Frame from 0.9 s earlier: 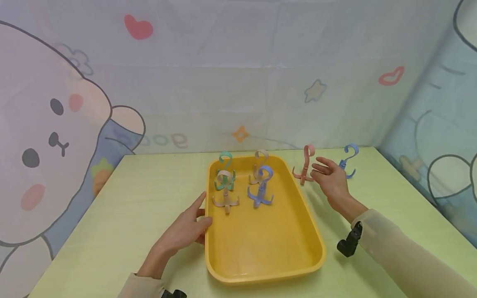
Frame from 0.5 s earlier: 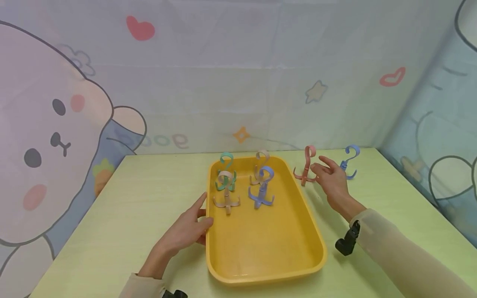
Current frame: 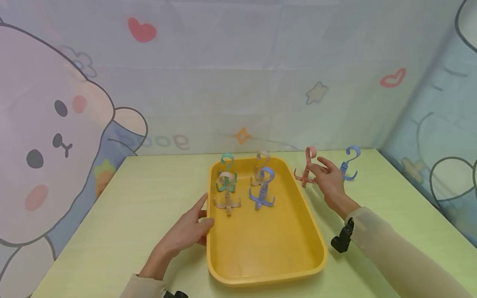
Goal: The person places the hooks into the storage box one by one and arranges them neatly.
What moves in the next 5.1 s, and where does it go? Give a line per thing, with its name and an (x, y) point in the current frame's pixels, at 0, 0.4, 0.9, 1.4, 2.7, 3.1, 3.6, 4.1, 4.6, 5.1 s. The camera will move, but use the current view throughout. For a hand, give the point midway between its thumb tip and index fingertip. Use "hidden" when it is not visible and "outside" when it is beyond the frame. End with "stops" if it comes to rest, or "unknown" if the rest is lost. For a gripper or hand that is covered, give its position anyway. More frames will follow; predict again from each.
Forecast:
right hand: (307, 160) (306, 159) (303, 157) (302, 155) (301, 157) (300, 157) (298, 157) (300, 156) (305, 153) (306, 152)

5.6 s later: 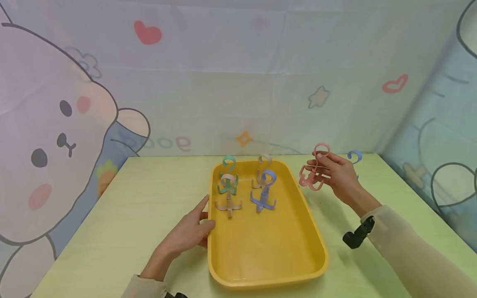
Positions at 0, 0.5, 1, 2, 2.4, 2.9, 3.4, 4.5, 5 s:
pink plastic hook: (315, 170) (312, 170) (308, 172) (289, 183) (280, 190) (262, 197) (252, 199) (234, 216) (230, 223)
right hand: (308, 155) (306, 154) (301, 157) (283, 169) (272, 175) (255, 184) (244, 185) (224, 200) (221, 208)

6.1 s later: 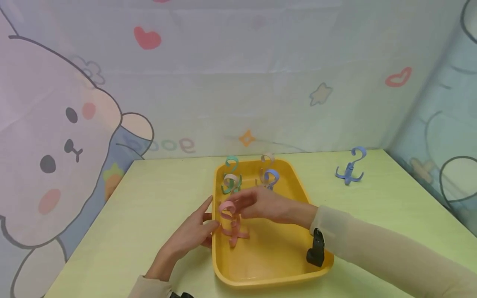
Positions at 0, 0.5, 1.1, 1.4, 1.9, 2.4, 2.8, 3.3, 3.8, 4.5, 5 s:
right hand: (231, 207) (250, 196) (277, 186) (293, 178) (319, 171) (332, 170) (338, 169) (341, 168) (343, 165) (350, 162) (350, 159)

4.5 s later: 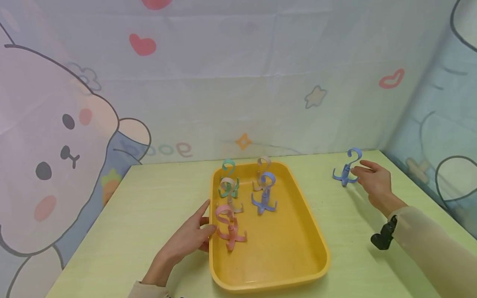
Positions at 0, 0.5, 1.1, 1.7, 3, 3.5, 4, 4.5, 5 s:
blue plastic hook: (347, 167) (347, 167) (348, 167) (348, 169) (340, 170) (335, 170) (328, 171) (320, 174) (313, 175)
right hand: (346, 163) (347, 160) (341, 159) (340, 157) (333, 155) (330, 156) (321, 156) (315, 159) (308, 161)

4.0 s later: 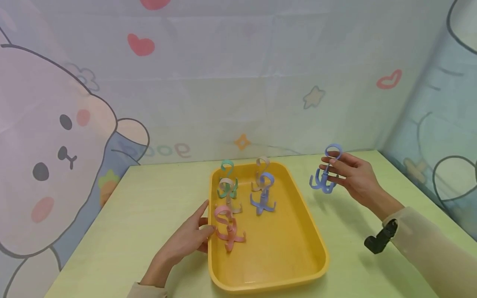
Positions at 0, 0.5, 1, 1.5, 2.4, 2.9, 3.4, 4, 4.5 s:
blue plastic hook: (326, 171) (319, 174) (312, 175) (303, 181) (281, 206) (273, 215) (270, 218) (275, 221) (276, 221)
right hand: (320, 157) (313, 159) (307, 161) (298, 167) (275, 191) (265, 199) (261, 204) (269, 209) (273, 209)

